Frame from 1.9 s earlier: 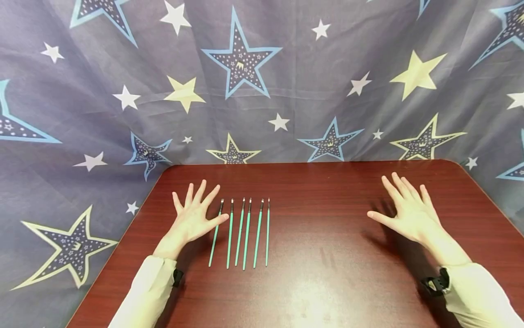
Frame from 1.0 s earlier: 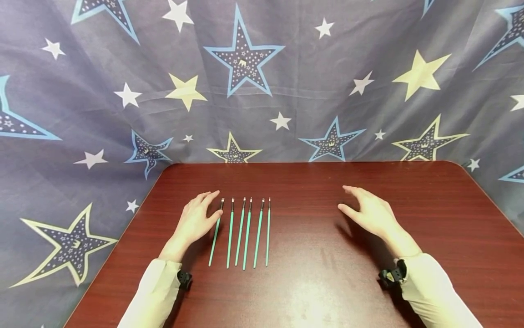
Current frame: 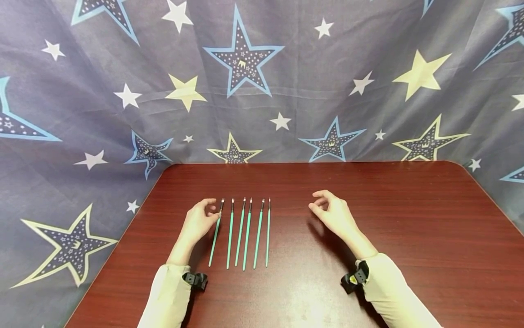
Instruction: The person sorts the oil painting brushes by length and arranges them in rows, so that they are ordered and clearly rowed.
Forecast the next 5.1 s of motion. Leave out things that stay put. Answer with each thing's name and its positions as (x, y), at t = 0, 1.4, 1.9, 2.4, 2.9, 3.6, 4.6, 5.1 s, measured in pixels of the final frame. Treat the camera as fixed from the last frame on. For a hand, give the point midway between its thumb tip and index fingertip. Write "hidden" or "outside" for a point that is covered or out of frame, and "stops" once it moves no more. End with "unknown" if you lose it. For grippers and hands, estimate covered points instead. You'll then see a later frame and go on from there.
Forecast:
thin teal paintbrush: (269, 232) (269, 232) (269, 232) (273, 231) (273, 231) (275, 231) (283, 227) (293, 220)
left hand: (214, 206) (213, 218) stops
right hand: (305, 200) (265, 219) (263, 220) (266, 219) (266, 220) (267, 220) (275, 215) (285, 208)

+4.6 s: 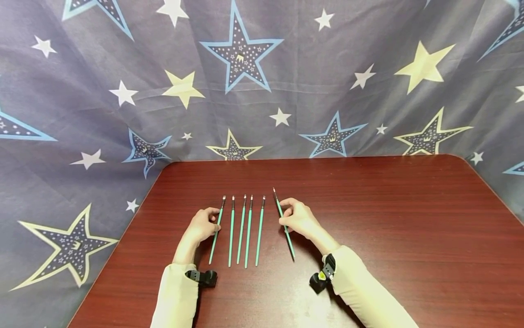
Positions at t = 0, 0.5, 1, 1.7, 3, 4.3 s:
thin teal paintbrush: (284, 224) (294, 217) (311, 210) (334, 206) (374, 204) (405, 201)
right hand: (275, 212) (285, 206) (303, 201) (326, 196) (366, 195) (397, 191)

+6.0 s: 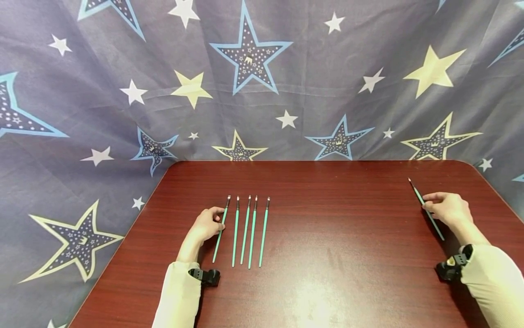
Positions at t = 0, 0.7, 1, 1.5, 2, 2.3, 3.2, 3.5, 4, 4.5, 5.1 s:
right hand: (415, 202) (415, 203) (414, 202) (414, 201) (394, 194) (379, 195) (331, 202) (319, 204) (299, 210) (283, 216) (267, 220)

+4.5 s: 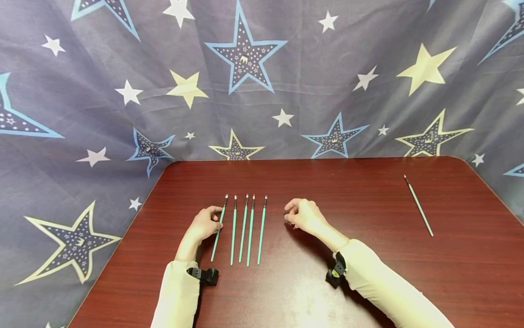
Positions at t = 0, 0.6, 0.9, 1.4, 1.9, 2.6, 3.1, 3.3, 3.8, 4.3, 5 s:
teal paintbrush: (263, 230) (263, 230) (262, 230) (267, 230) (269, 229) (271, 228) (277, 223) (280, 221) (296, 217) (314, 211) (334, 207)
right hand: (280, 214) (264, 218) (259, 219) (258, 220) (262, 219) (263, 218) (269, 214) (272, 212) (286, 206) (304, 200) (325, 198)

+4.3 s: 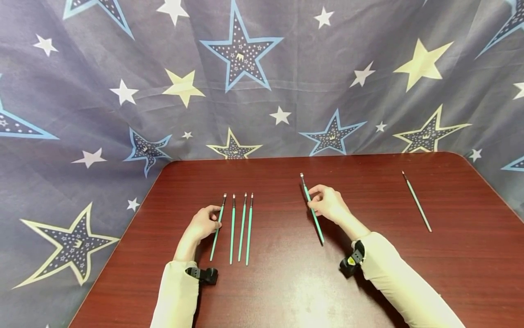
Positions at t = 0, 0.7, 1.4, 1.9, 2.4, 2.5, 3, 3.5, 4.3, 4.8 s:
teal paintbrush: (313, 209) (332, 205) (342, 203) (347, 201) (351, 200) (352, 200) (357, 196) (363, 198) stops
right hand: (303, 198) (323, 196) (334, 194) (339, 192) (343, 191) (344, 191) (349, 188) (354, 188) stops

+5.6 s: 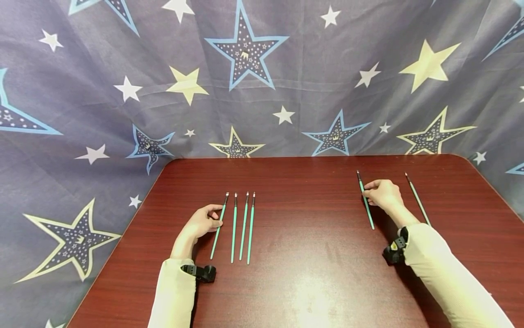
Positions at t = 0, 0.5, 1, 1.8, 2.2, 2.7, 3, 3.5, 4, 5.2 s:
teal paintbrush: (251, 228) (251, 228) (251, 228) (251, 228) (251, 228) (251, 228) (251, 228) (251, 228) (254, 227) (263, 220)
right hand: (357, 190) (345, 189) (323, 192) (290, 200) (276, 206) (262, 211) (254, 214) (246, 216) (247, 218) (256, 209)

